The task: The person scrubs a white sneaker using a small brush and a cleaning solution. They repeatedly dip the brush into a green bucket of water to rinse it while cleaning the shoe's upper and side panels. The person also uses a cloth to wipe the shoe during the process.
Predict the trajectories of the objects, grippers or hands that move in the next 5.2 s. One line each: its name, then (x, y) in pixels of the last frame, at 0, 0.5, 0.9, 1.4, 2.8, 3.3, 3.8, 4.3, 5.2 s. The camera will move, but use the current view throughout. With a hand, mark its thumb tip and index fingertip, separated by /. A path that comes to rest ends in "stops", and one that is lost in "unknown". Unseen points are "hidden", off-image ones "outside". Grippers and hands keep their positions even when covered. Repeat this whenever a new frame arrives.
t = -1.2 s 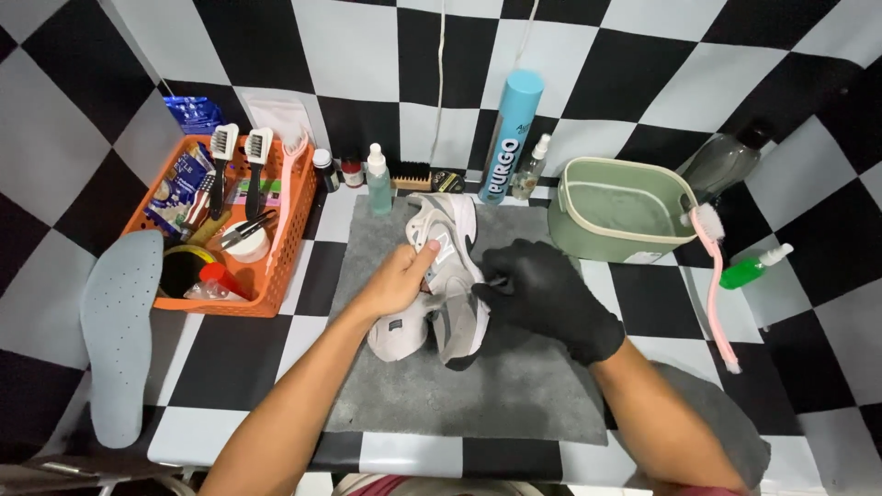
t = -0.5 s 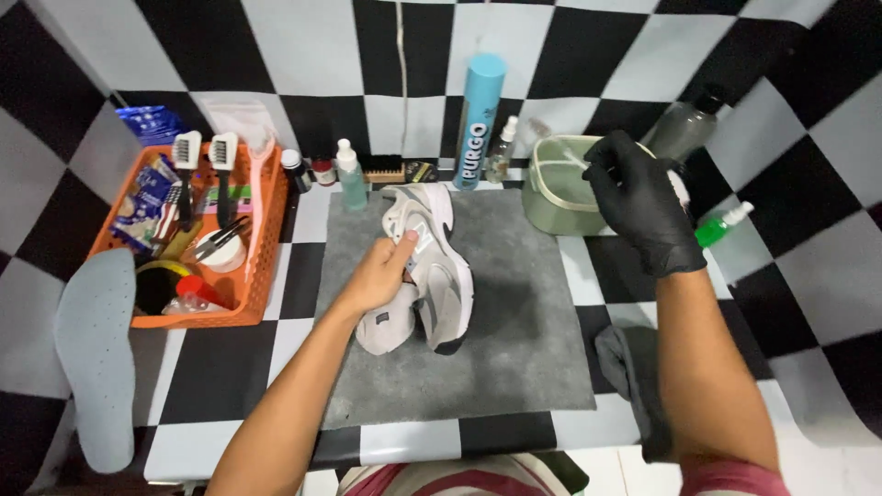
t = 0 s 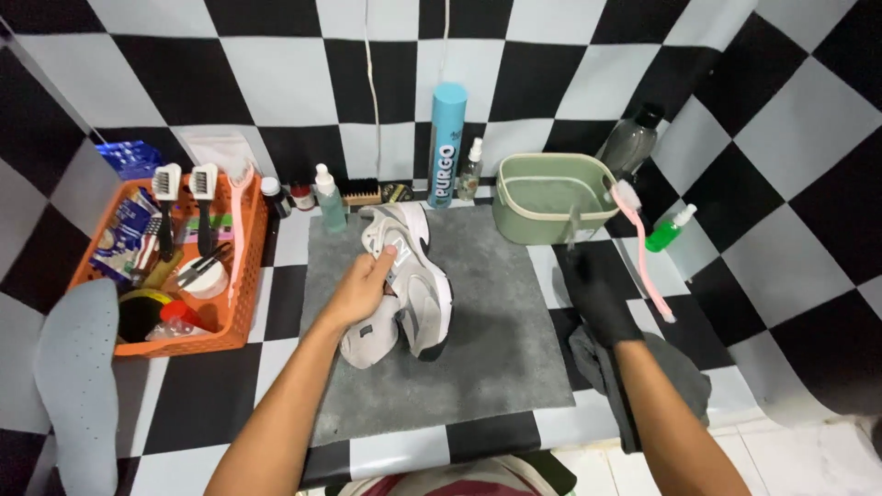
white and gray sneaker: (408, 285) (404, 286) (401, 287) (396, 299) (393, 299) (400, 293) stops
small gray toothbrush: (573, 229) (580, 292) stops
dark gray cloth: (648, 379) (586, 384) (389, 277) (381, 274) (356, 276) (360, 258) (373, 253) (373, 263) (378, 271)
left hand: (393, 246)/(394, 290) (392, 248)/(369, 281) (390, 249)/(389, 289) (386, 253)/(386, 287) (401, 250)/(395, 285) (388, 257)/(390, 286) (392, 255)/(391, 288) (396, 254)/(397, 287) (394, 256)/(379, 288)
right hand: (557, 256)/(564, 257) (616, 341)/(606, 345) (426, 281)/(427, 222) (394, 285)/(406, 240) (376, 305)/(385, 238) (386, 254)/(391, 223) (400, 255)/(399, 221) (401, 272)/(395, 236) (394, 273)/(389, 261)

